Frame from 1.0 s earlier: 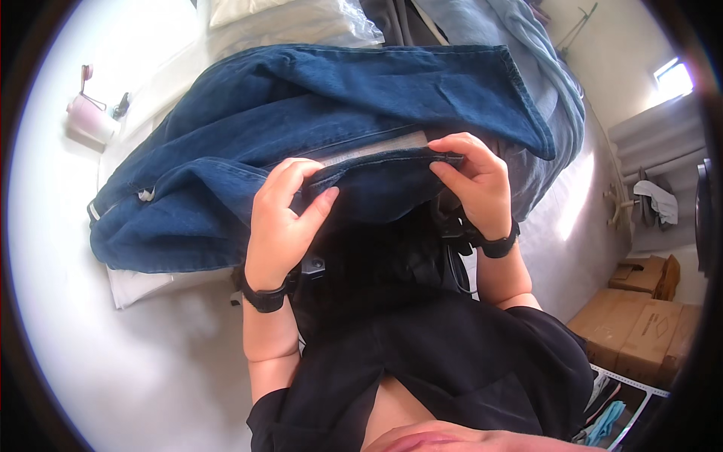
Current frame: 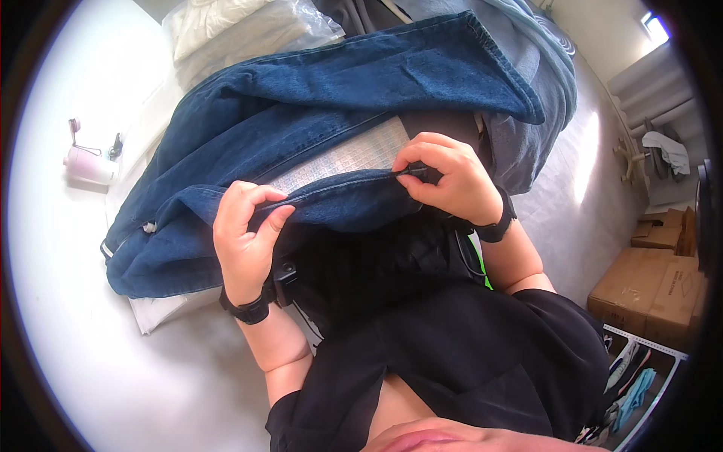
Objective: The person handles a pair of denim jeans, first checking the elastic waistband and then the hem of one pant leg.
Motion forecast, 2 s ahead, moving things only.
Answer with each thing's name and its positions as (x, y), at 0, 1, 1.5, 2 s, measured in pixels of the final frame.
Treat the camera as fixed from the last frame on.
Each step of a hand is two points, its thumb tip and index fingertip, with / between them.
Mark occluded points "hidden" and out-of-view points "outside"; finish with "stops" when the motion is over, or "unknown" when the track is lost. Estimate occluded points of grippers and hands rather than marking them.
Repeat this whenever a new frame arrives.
left hand: (298, 203)/(282, 194) (363, 209)/(368, 194) (369, 206)/(364, 198) (368, 209)/(358, 200)
right hand: (411, 173)/(406, 163) (404, 199)/(400, 186) (419, 204)/(416, 192) (394, 206)/(390, 191)

